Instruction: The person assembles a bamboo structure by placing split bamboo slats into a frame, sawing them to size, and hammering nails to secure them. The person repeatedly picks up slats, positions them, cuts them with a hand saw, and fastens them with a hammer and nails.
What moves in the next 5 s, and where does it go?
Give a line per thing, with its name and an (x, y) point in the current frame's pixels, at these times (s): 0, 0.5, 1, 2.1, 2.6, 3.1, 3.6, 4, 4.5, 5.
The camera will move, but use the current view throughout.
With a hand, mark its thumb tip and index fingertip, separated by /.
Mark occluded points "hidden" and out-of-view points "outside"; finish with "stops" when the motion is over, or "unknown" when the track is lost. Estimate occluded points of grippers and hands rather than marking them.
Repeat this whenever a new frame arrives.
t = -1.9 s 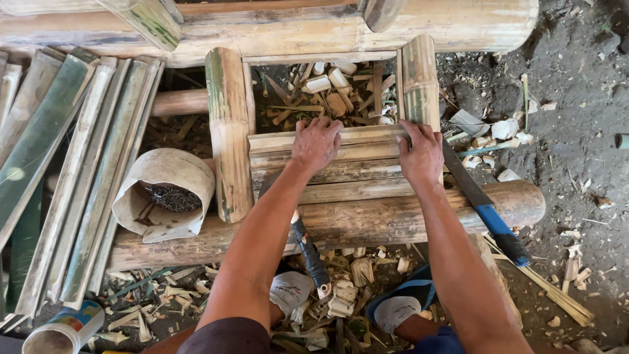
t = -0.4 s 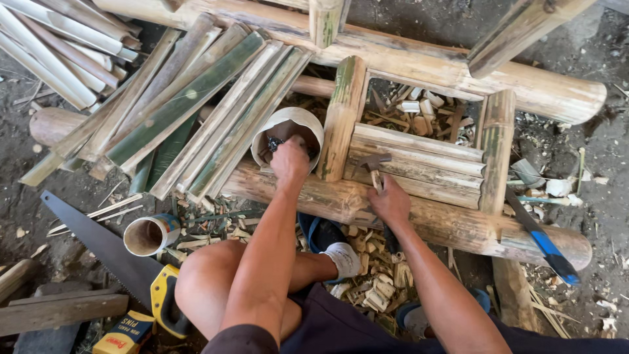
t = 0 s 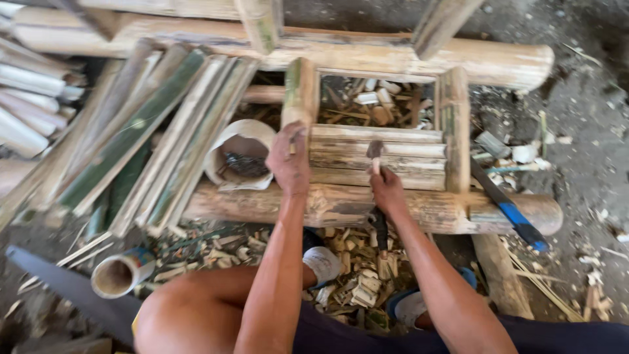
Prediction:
claw hammer with black grip: (378, 202) (486, 182) (477, 159) (471, 156) (488, 148) (371, 176) (314, 181) (333, 182) (348, 182) (349, 155)
left hand: (303, 134)/(302, 127) (449, 125)/(449, 119) (440, 136)/(437, 132) (416, 133)/(426, 126) (421, 138)/(432, 126) (293, 155)/(291, 150) (251, 164)/(254, 165) (251, 160)/(246, 160) (268, 136)/(268, 131) (311, 126)/(310, 127)
right hand: (373, 174)/(370, 172) (482, 184)/(506, 157) (472, 174)/(488, 135) (463, 173)/(476, 136) (478, 162)/(496, 127) (368, 184)/(374, 154) (314, 191)/(316, 164) (331, 191)/(334, 163) (346, 186)/(348, 160) (351, 172)/(355, 139)

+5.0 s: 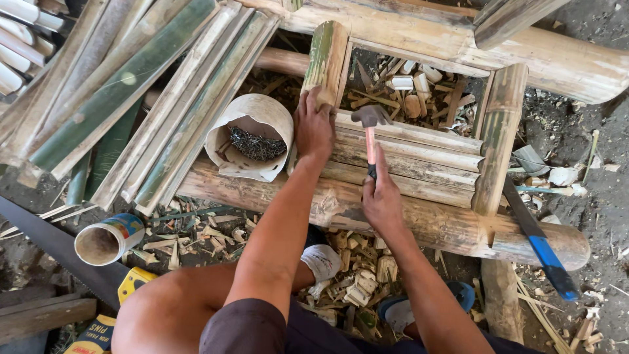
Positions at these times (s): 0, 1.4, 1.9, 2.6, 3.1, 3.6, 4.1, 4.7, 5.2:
claw hammer with black grip: (371, 162) (373, 147) (360, 144) (370, 136) (370, 195) stops
bamboo slat with green back: (203, 110) (203, 110) (203, 110) (203, 110) (203, 110) (203, 110) (215, 111) (301, 67) (447, 132)
left hand: (332, 115)/(330, 115) (367, 161)/(363, 127) (362, 165)/(360, 129) (364, 160)/(363, 130) (314, 139)/(318, 127) (189, 142)/(187, 130) (205, 138)/(197, 129) (259, 108)/(248, 85) (412, 133)/(422, 110)
right hand: (368, 178)/(382, 144) (372, 164)/(380, 129) (362, 169)/(368, 133) (368, 160)/(376, 127) (362, 198)/(373, 178) (244, 192)/(241, 183) (268, 199)/(263, 191) (332, 164)/(329, 159) (515, 150)/(509, 154)

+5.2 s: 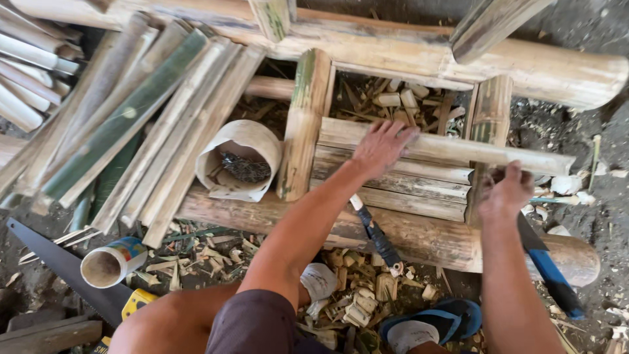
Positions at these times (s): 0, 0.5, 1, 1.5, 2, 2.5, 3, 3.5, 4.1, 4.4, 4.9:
machete with blue handle: (536, 251) (536, 251) (536, 251) (567, 250) (549, 270) (530, 273) (534, 271) (531, 284) (532, 271) (528, 273) (532, 289)
bamboo slat with green back: (444, 148) (442, 147) (439, 144) (431, 143) (463, 206) (464, 231) (463, 237) (451, 284) (459, 281) (460, 284) (448, 284)
left hand: (408, 150)/(416, 128) (434, 158)/(441, 132) (476, 163)/(477, 139) (472, 160)/(471, 136) (519, 243)/(515, 225) (513, 266)/(513, 238) (449, 248)/(448, 223) (449, 297)/(441, 279) (453, 303)/(451, 288) (463, 301)/(461, 285) (449, 301)/(428, 299)
right hand: (518, 161)/(513, 166) (512, 165)/(514, 170) (525, 188)/(525, 199) (549, 275)/(570, 263) (521, 305)/(545, 296) (509, 306)/(529, 301) (516, 306)/(529, 307) (529, 308)/(540, 310) (527, 299)/(546, 299) (530, 293)/(552, 290) (536, 306)/(554, 308)

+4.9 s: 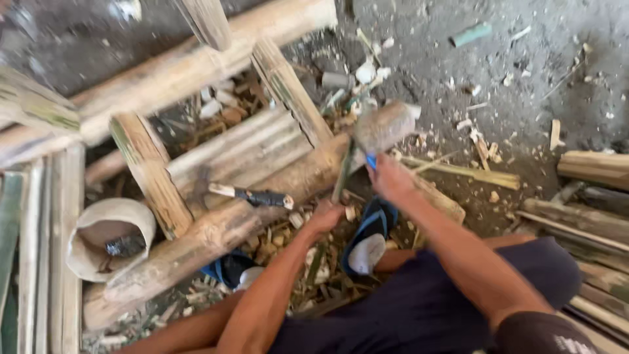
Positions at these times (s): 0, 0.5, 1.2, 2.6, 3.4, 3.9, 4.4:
claw hammer with black grip: (242, 195) (242, 195) (242, 195) (242, 195) (242, 195) (242, 195) (229, 195)
machete with blue handle: (368, 152) (355, 138) (365, 144) (341, 132) stops
bamboo slat with green back: (336, 197) (322, 207) (320, 194) (215, 140) (206, 139) stops
left hand: (345, 206)/(336, 218) (333, 209)/(332, 210) (337, 199)/(324, 174) (218, 129)/(217, 122) (114, 247)/(102, 241) (120, 250)/(122, 249) (97, 184)/(90, 176)
right hand: (370, 160)/(381, 152) (368, 160)/(376, 155) (374, 165)/(373, 155) (257, 107)/(252, 94) (145, 239)/(144, 230) (169, 244)/(168, 238) (224, 201)/(237, 193)

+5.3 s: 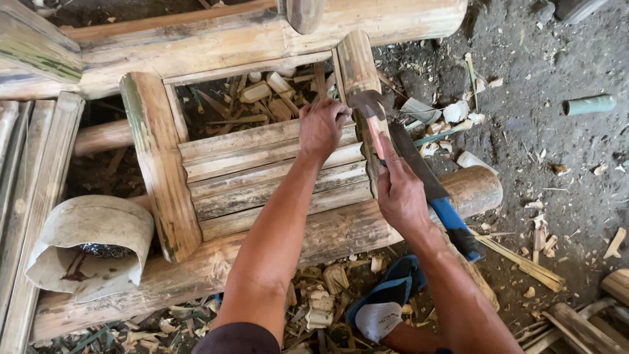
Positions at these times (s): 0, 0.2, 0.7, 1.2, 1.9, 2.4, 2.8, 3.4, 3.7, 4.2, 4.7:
claw hammer with black grip: (381, 152) (378, 153) (381, 152) (381, 145) (316, 206) (249, 242) (251, 242) (255, 241) (253, 240) (245, 232) (203, 209)
left hand: (346, 117)/(346, 114) (344, 117)/(347, 116) (331, 118)/(337, 106) (330, 116)/(339, 100) (239, 197)/(241, 181) (141, 237)/(147, 239) (135, 247)/(134, 247) (131, 245)/(118, 244) (95, 250)/(86, 247) (160, 164)/(149, 150) (180, 155)/(178, 148)
right hand: (385, 171)/(385, 134) (382, 174)/(381, 137) (382, 176)/(383, 137) (388, 162)/(379, 123) (313, 210)/(318, 181) (249, 246)/(252, 217) (252, 243)/(254, 217) (258, 240)/(258, 214) (259, 239)/(258, 211) (251, 236)/(253, 209) (231, 213)/(209, 178)

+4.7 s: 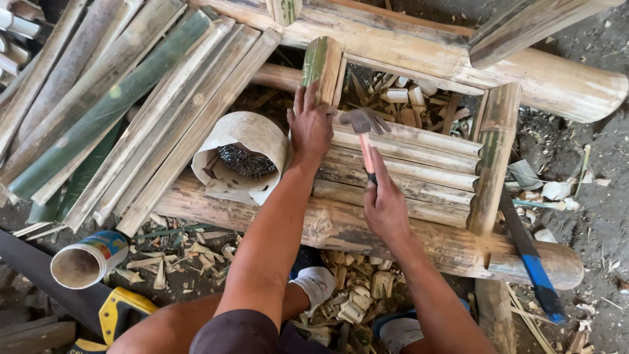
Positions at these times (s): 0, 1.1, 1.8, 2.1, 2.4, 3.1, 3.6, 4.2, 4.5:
claw hammer with black grip: (371, 169) (372, 144) (361, 138) (394, 172) (380, 212) (374, 231) stops
long pale bamboo slat: (149, 123) (149, 123) (149, 123) (149, 123) (149, 123) (172, 149) (171, 139) (356, 147) (447, 165)
left hand: (330, 118)/(332, 112) (366, 157)/(365, 125) (361, 158)/(362, 130) (363, 150)/(368, 128) (334, 149)/(340, 143) (182, 163)/(181, 150) (141, 161)/(143, 153) (339, 178)/(344, 143) (422, 171)/(437, 147)
right hand: (370, 184)/(377, 148) (364, 149)/(367, 136) (367, 153)/(372, 145) (391, 186)/(401, 177) (375, 218)/(387, 205) (188, 260)/(186, 251) (193, 255)/(192, 246) (388, 159)/(381, 153) (470, 174)/(465, 174)

